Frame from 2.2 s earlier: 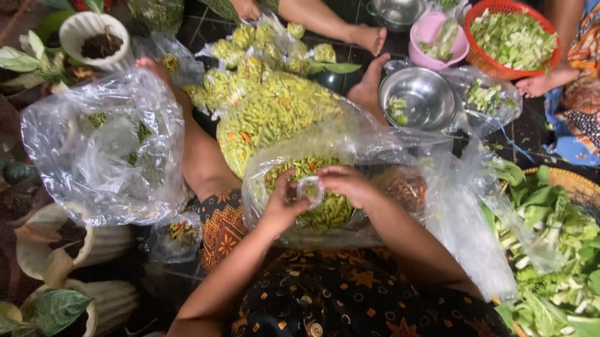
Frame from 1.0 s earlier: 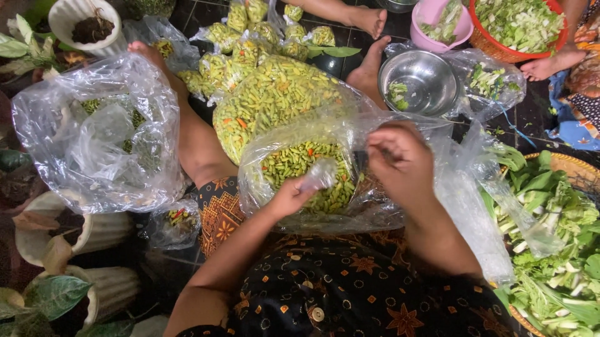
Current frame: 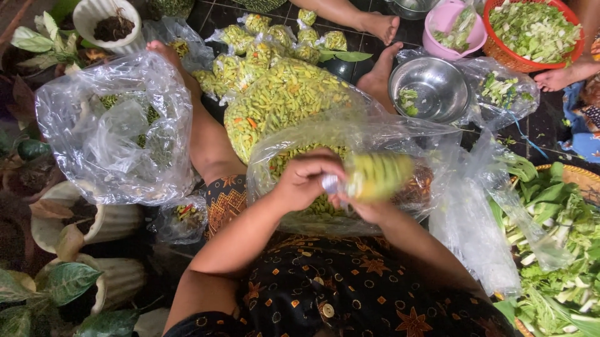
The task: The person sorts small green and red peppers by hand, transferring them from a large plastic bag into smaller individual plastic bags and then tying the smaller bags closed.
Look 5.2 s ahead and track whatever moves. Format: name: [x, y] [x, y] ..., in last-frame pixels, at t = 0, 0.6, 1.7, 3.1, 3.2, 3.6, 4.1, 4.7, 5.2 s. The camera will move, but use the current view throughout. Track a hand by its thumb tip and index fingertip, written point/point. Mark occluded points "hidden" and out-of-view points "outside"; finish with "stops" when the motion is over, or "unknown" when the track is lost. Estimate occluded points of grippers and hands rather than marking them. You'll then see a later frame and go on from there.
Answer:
small clear plastic bag of peppers: [373, 177] [325, 200] [321, 197] hidden hidden hidden hidden hidden hidden
small clear plastic bag for peppers: hidden hidden hidden hidden hidden hidden [505, 152] [408, 194] [373, 209]
left hand: [335, 177]/[344, 179] [321, 183]/[323, 176] [319, 190]/[320, 186] [309, 185]/[311, 172] [311, 187]/[312, 175] [315, 192]/[318, 184] [336, 194]/[340, 184] [379, 174]/[380, 169] [366, 192]/[371, 187]
right hand: [341, 190]/[330, 184] [330, 179]/[333, 171] [322, 187]/[322, 183] [324, 83]/[323, 83] [345, 130]/[344, 130] [516, 193]/[516, 190] [499, 168]/[498, 173] [432, 209]/[443, 186] [396, 211]/[394, 200]

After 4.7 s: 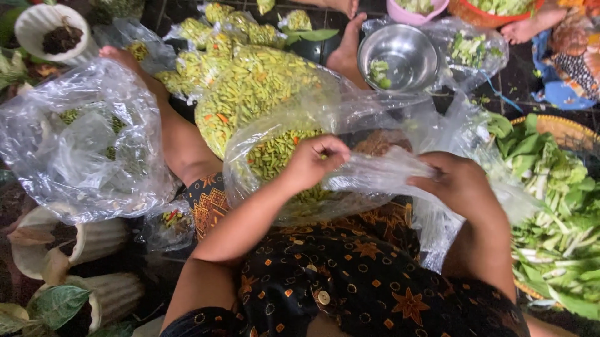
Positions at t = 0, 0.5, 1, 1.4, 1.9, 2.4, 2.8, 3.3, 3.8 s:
small clear plastic bag for peppers: [380, 172] [348, 193] [322, 170] [292, 182] [292, 177] [297, 179] [308, 169] [280, 170] [283, 182]
left hand: [348, 157]/[348, 152] [337, 177]/[341, 171] [305, 186]/[301, 178] [307, 185]/[309, 182] [305, 184]/[306, 182] [291, 178]/[295, 176] [293, 176]/[296, 172] [294, 178]/[296, 171] [289, 190]/[279, 157]
right hand: [405, 184]/[413, 159] [372, 191]/[370, 180] [347, 166]/[358, 153] [317, 183]/[318, 173] [322, 179]/[315, 174] [309, 189]/[309, 188] [310, 186]/[309, 188] [306, 180]/[302, 173] [296, 158]/[290, 158]

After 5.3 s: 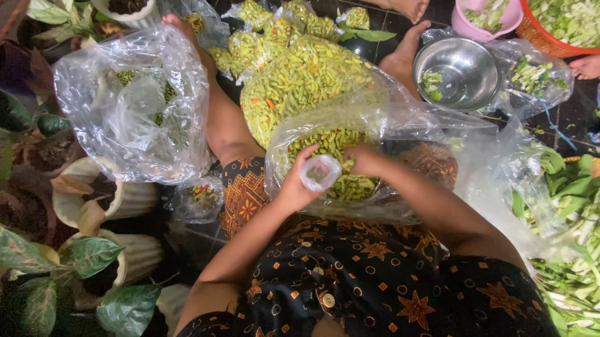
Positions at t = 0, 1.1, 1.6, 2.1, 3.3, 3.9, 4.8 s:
small clear plastic bag for peppers: [320, 173] [319, 159] [317, 166] [318, 165] [302, 159] [313, 165] [327, 161]
handful of small green peppers: [348, 166] hidden hidden [346, 170] hidden [343, 174] [336, 149]
left hand: [329, 190]/[316, 144] [333, 174]/[309, 129] [330, 179]/[307, 137] [331, 180]/[309, 134] [322, 170]/[286, 128] [329, 177]/[302, 132] [340, 176]/[311, 126]
right hand: [351, 169]/[343, 159] [337, 204]/[329, 161] [345, 194]/[338, 170] [345, 183]/[339, 168] [335, 201]/[325, 179] [347, 187]/[341, 180] [347, 138]/[340, 135]

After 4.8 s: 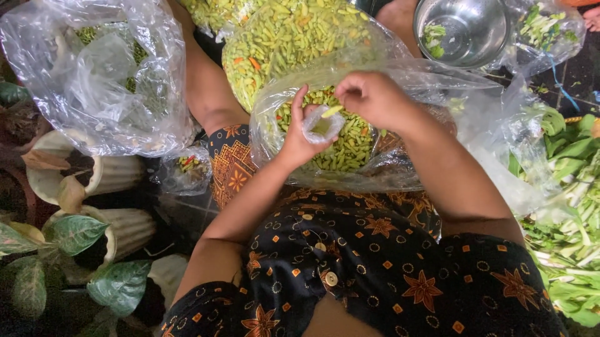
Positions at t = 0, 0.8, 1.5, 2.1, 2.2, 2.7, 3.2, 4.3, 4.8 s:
small clear plastic bag for peppers: [322, 125] [336, 113] [350, 102] [349, 64] [388, 106] [341, 150] [331, 135] [324, 145] [331, 166]
left hand: [336, 141]/[304, 86] [325, 134]/[334, 125] [328, 141]/[329, 137] [333, 88]/[342, 81] [346, 112]/[355, 106] [331, 133]/[335, 127] [321, 131]/[326, 122] [328, 137]/[328, 137] [335, 153]/[342, 139]
right hand: [343, 99]/[336, 96] [369, 120]/[376, 96] [348, 135]/[335, 129] [352, 148]/[341, 156] [356, 141]/[344, 154] [342, 131]/[343, 125] [325, 140]/[330, 130] [332, 138]/[328, 134] [343, 129]/[343, 128]

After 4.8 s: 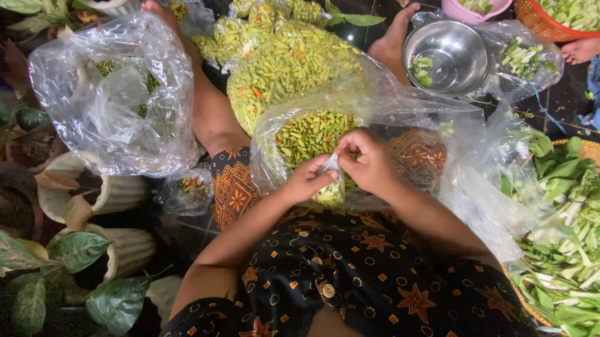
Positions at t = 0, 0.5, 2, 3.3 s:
small empty clear plastic bag: hidden hidden [483, 163] [309, 160]
left hand: [333, 173]/[339, 161] [327, 161]/[311, 127] [335, 171]/[339, 164] [348, 191]/[345, 167]
right hand: [340, 151]/[339, 149] [359, 1]/outside [470, 183]/[468, 187] [356, 164]/[358, 152]

